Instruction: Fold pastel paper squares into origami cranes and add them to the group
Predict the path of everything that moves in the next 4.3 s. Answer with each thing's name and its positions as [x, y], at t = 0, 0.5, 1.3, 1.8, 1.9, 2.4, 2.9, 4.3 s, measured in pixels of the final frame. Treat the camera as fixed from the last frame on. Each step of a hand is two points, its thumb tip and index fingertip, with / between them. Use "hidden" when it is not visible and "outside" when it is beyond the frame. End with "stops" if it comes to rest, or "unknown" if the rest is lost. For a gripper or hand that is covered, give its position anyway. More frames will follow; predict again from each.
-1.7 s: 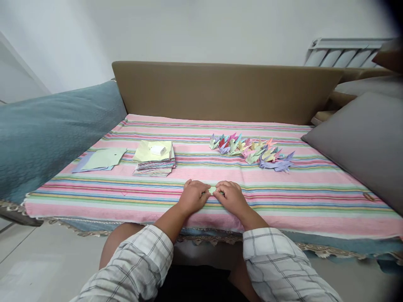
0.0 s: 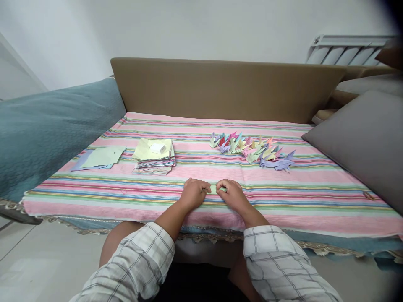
light green origami paper: [213, 189] [212, 190] [210, 190] [214, 189] [216, 189] [208, 175] [203, 169] [204, 171]
left hand: [205, 191]/[211, 192] [205, 193]/[214, 194] [202, 196]/[209, 195] [211, 190]/[210, 186] [211, 190]/[211, 186] [213, 174]/[204, 175] [203, 166]/[203, 168] [206, 172]/[206, 178]
right hand: [219, 190]/[217, 190] [217, 190]/[213, 189] [216, 190]/[211, 190] [217, 191]/[214, 188] [218, 191]/[216, 186] [218, 177]/[219, 171] [207, 166]/[208, 164] [206, 172]/[205, 171]

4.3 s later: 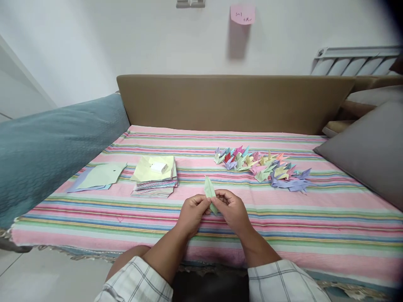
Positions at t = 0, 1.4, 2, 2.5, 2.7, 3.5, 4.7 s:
light green origami paper: [211, 195] [214, 201] [211, 201] [210, 203] [209, 202] [207, 206] [210, 216]
left hand: [214, 198]/[214, 204] [211, 202]/[213, 209] [211, 204]/[208, 209] [211, 204]/[204, 208] [211, 203]/[204, 207] [211, 202]/[206, 203] [217, 210]/[211, 214]
right hand: [213, 198]/[212, 195] [215, 202]/[215, 199] [215, 201]/[214, 202] [213, 203]/[214, 204] [212, 204]/[210, 204] stops

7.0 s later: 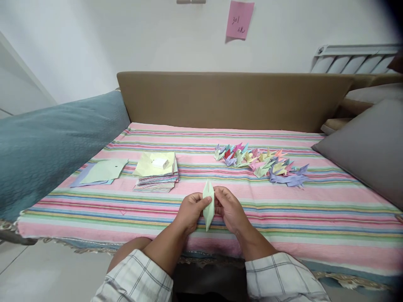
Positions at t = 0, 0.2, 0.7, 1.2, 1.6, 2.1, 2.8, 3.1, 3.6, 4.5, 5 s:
light green origami paper: [208, 205] [203, 199] [202, 198] [209, 202] [213, 209] stops
left hand: [213, 198]/[207, 203] [207, 192]/[201, 199] [206, 191]/[200, 196] [207, 194]/[207, 199] [206, 205]/[209, 202] [211, 217]/[213, 204] [211, 206]/[210, 209] [210, 208]/[210, 207] [210, 205]/[208, 208] [209, 205]/[206, 203] [209, 205]/[208, 198]
right hand: [215, 191]/[213, 193] [206, 202]/[207, 201] [207, 201]/[208, 198] [215, 201]/[209, 198] [218, 208]/[211, 208] [219, 210]/[211, 207] [217, 212]/[213, 209] [216, 209]/[214, 207] [215, 203]/[217, 209] [216, 202]/[217, 204] [215, 203]/[213, 201]

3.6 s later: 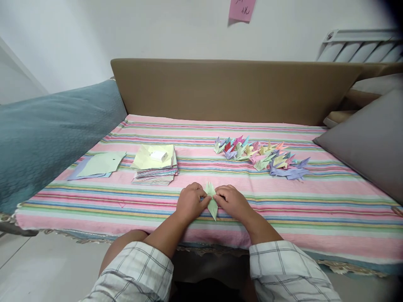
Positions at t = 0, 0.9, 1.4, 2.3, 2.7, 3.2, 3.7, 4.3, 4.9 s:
light green origami paper: [212, 201] [211, 201] [212, 201] [211, 201] [212, 201] [211, 198] [212, 199] [213, 187] [206, 189]
left hand: [209, 197]/[207, 200] [208, 198]/[204, 196] [208, 197]/[207, 190] [208, 198]/[205, 189] [207, 197]/[207, 191] [216, 195]/[208, 200] [217, 196]/[209, 202] [210, 191]/[209, 190] [205, 186]/[201, 189]
right hand: [214, 196]/[216, 201] [215, 195]/[216, 196] [214, 195]/[212, 193] [215, 194]/[212, 188] [214, 195]/[213, 188] [216, 190]/[215, 181] [216, 186]/[215, 191] [216, 186]/[215, 189] [212, 193]/[206, 188]

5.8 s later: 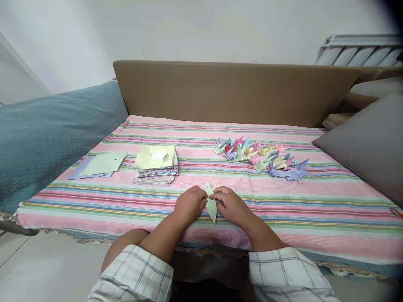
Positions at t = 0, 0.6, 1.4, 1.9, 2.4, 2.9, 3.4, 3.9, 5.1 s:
light green origami paper: [211, 203] [211, 202] [210, 192] [210, 192] [209, 191] [209, 191] [209, 191] [209, 192] [206, 184]
left hand: [205, 200]/[208, 200] [210, 215]/[212, 201] [209, 199]/[206, 204] [208, 197]/[205, 200] [208, 197]/[204, 199] [208, 197]/[206, 194] [209, 197]/[208, 195] [208, 197]/[205, 189] [208, 188]/[203, 192]
right hand: [219, 202]/[207, 197] [217, 206]/[208, 200] [214, 197]/[214, 202] [215, 197]/[216, 203] [214, 196]/[216, 201] [215, 197]/[214, 196] [214, 196]/[209, 191] [214, 196]/[212, 188] [214, 192]/[213, 189]

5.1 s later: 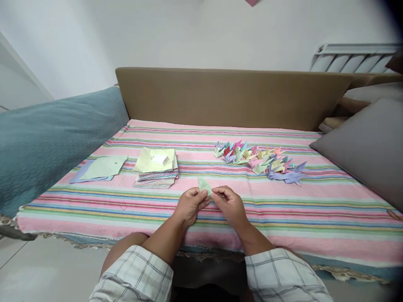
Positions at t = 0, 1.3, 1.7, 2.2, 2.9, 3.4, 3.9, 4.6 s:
light green origami paper: [205, 187] [213, 188] [213, 190] [213, 192] [214, 192] [214, 191] [210, 199] [211, 202]
left hand: [208, 191]/[203, 195] [211, 194]/[212, 198] [213, 197]/[213, 198] [214, 199]/[210, 199] [215, 201]/[210, 201] [215, 200]/[210, 200] [216, 204]/[209, 201] [216, 205]/[209, 202]
right hand: [213, 195]/[212, 192] [217, 192]/[214, 187] [215, 195]/[215, 190] [214, 195]/[213, 193] [215, 195]/[214, 195] [213, 196]/[213, 197] [212, 203]/[212, 196] [218, 202]/[215, 200]

